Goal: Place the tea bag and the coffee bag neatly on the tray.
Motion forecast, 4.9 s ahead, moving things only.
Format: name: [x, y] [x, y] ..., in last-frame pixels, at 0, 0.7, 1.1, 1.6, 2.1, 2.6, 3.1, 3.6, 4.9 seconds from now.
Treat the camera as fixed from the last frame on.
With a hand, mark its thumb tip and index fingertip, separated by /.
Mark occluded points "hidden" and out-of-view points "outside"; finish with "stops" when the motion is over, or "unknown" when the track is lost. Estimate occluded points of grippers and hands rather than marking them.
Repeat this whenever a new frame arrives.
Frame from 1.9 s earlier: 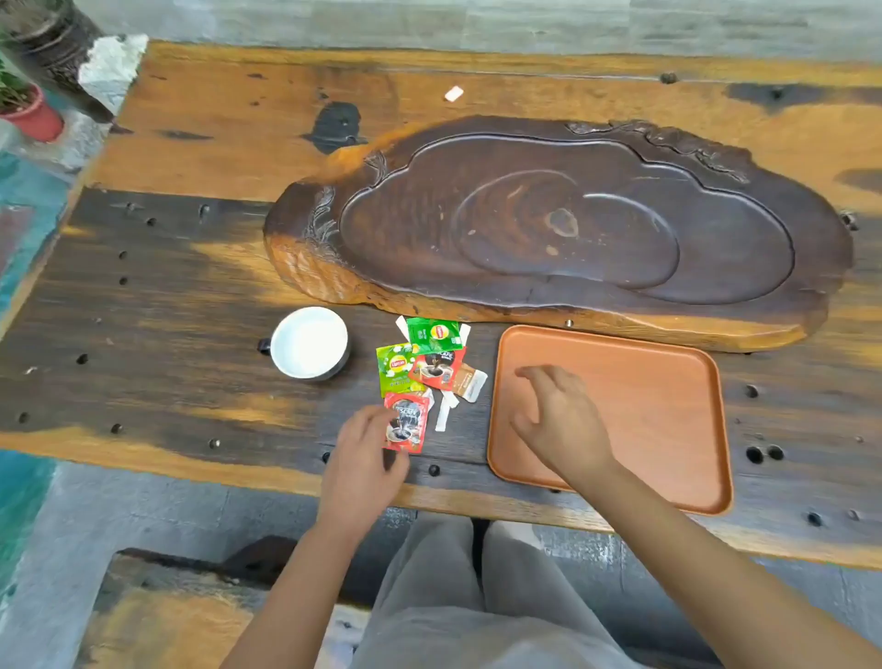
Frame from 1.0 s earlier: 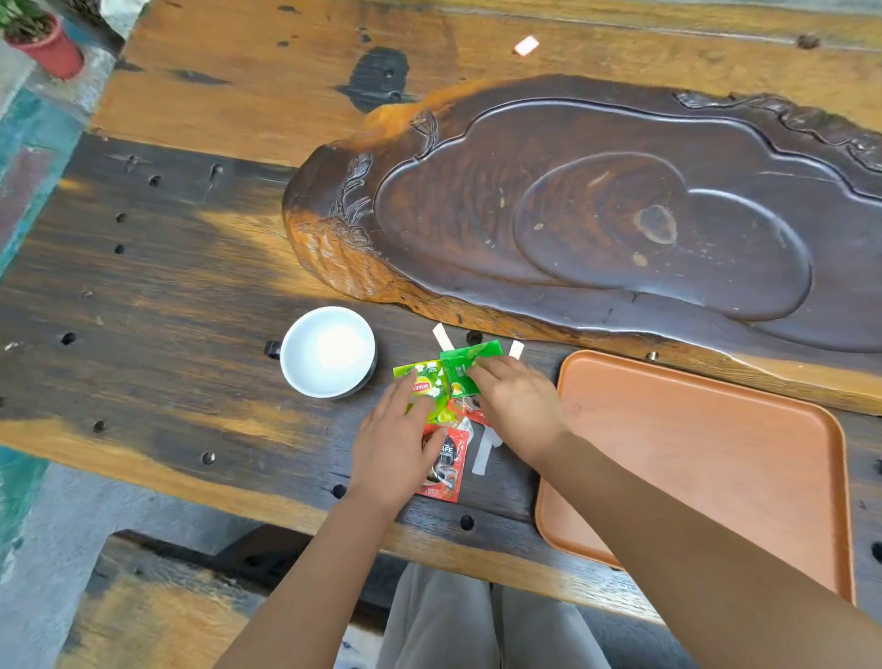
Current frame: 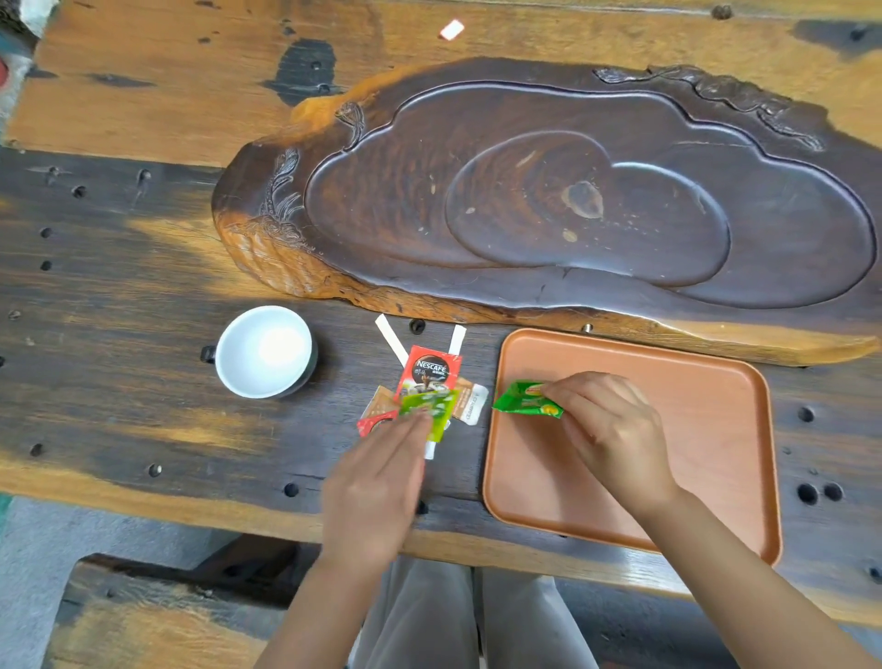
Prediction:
light green Lipton tea bag: [430, 407] [538, 425] [527, 398] [532, 367] stops
dark green Lipton tea bag: [528, 400] [601, 418] [594, 410] [592, 376] stops
red Nescafe coffee sachet: [375, 425] [375, 425] [375, 425] [375, 425] [375, 425] [375, 425] [393, 447] [471, 417] [538, 437]
red Nescafe coffee sachet: [429, 372] [429, 372] [429, 372] [429, 372] [429, 372] [429, 372] [423, 376] [544, 409] [589, 451]
left hand: [412, 435]/[424, 417] [537, 487]/[547, 445] [508, 481]/[537, 439] [536, 418]/[552, 382] [544, 408]/[554, 374] [402, 470]/[393, 426] [394, 486]/[396, 453] [450, 435]/[458, 422] [532, 505]/[541, 466]
right hand: [563, 396]/[546, 387] [613, 439]/[615, 410] [596, 444]/[592, 413] [601, 413]/[595, 383] [603, 407]/[594, 378] [483, 414]/[477, 373] [435, 421]/[423, 403] [578, 425]/[560, 416] [602, 477]/[596, 456]

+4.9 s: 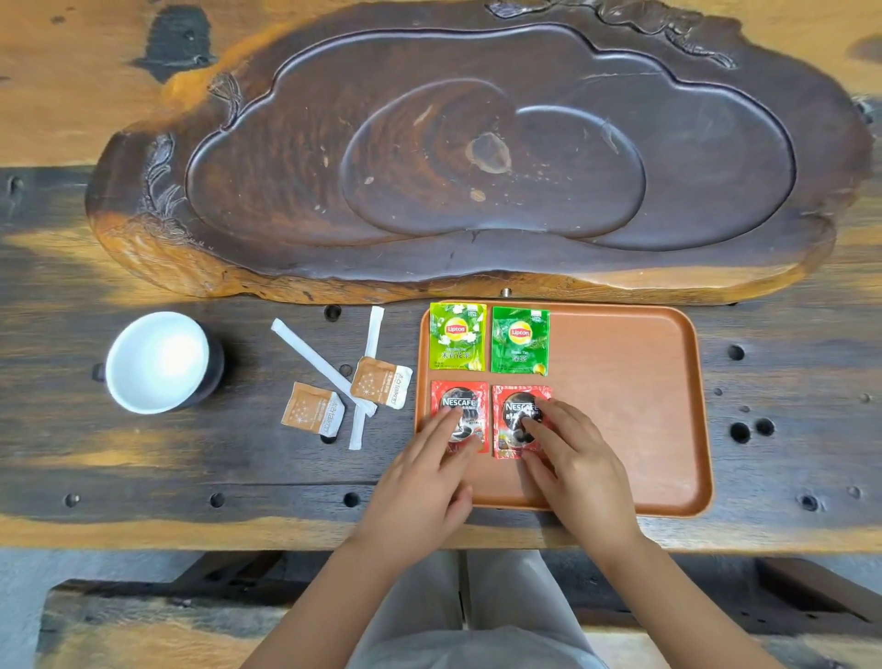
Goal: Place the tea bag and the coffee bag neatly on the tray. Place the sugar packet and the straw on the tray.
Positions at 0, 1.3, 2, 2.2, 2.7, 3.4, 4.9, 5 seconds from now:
brown sugar packet: [313, 410] [313, 410] [302, 422] [318, 432] [457, 473] [457, 469] [448, 472] [448, 472]
brown sugar packet: [380, 382] [380, 382] [367, 382] [427, 386] [519, 482] [516, 476] hidden hidden
white paper-wrapped straw: [368, 359] [368, 359] [368, 359] [368, 359] [368, 359] [368, 359] [360, 331] [361, 329]
left hand: [463, 482]/[473, 441] [307, 420]/[289, 377] [294, 440]/[305, 427] [309, 457]/[320, 437] [456, 487]/[464, 480] [465, 534]/[473, 492] [357, 420]/[347, 426] [355, 423]/[346, 433]
right hand: [533, 445]/[528, 424] [432, 405]/[425, 364] [393, 393]/[388, 397] [452, 402]/[449, 409] [539, 499]/[536, 502] [524, 534]/[517, 487] [348, 374]/[349, 366] [355, 372]/[351, 369]

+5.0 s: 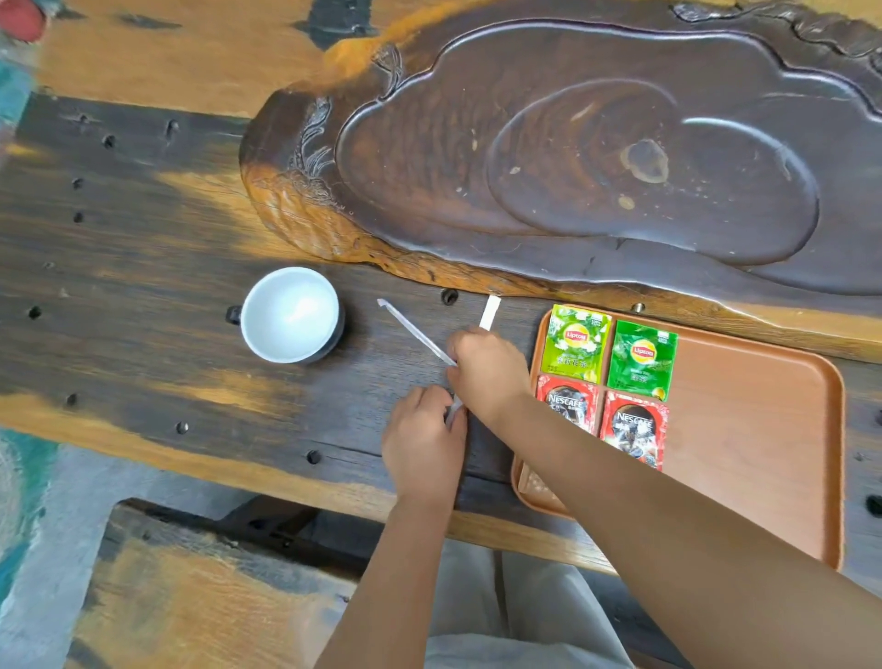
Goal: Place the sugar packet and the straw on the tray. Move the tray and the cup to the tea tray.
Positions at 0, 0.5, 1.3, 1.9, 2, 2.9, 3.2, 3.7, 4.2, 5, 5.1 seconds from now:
white paper-wrapped straw: [425, 339] [585, 352] [774, 453] [764, 451] [761, 450] [740, 455] [743, 148] stops
white paper-wrapped straw: [487, 319] [467, 365] [719, 431] [719, 408] [718, 409] [699, 437] [701, 141] stops
orange plastic tray: [682, 437] [682, 437] [682, 437] [682, 437] [682, 437] [682, 437] [682, 437] [682, 437] [679, 441] [701, 261] [699, 204]
left hand: [457, 410]/[449, 418] [457, 421]/[460, 424] [720, 480]/[706, 451] [718, 471]/[759, 418] [720, 471]/[759, 415] [686, 508]/[704, 445] [718, 505]/[724, 433] [500, 400]/[484, 383] [516, 417]/[538, 413] [476, 257]/[513, 242] [487, 193]/[517, 190]
right hand: [465, 360]/[459, 355] [592, 393]/[596, 414] [773, 484]/[780, 481] [773, 493]/[769, 434] [770, 490]/[768, 432] [770, 494]/[763, 438] [783, 492]/[776, 434] [827, 475]/[832, 447] [847, 492]/[822, 455] outside outside/[876, 202]

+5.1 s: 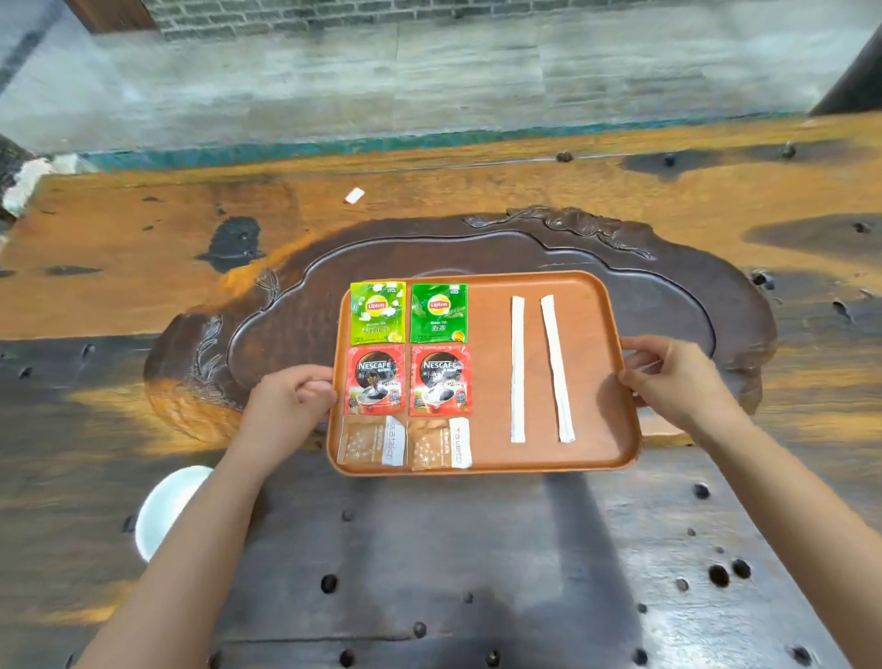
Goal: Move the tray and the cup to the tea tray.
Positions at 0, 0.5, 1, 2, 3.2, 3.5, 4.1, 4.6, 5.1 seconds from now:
orange plastic tray: [482, 374] [471, 292] [472, 314] stops
dark cup with white interior: [174, 512] [174, 512] [174, 512] [174, 512] [218, 516] [206, 466] [310, 320] [322, 310] [323, 310]
left hand: [326, 395]/[350, 387] [348, 308]/[364, 298] [353, 332]/[372, 323] [283, 418]/[293, 404] [169, 563]/[178, 568] [158, 518]/[165, 521] [259, 329]/[262, 336] [275, 313]/[273, 319] [258, 302]/[269, 299]
right hand: [623, 373]/[605, 346] [587, 292]/[572, 276] [595, 300]/[573, 291] [516, 415]/[513, 389] [409, 524]/[389, 480] stops

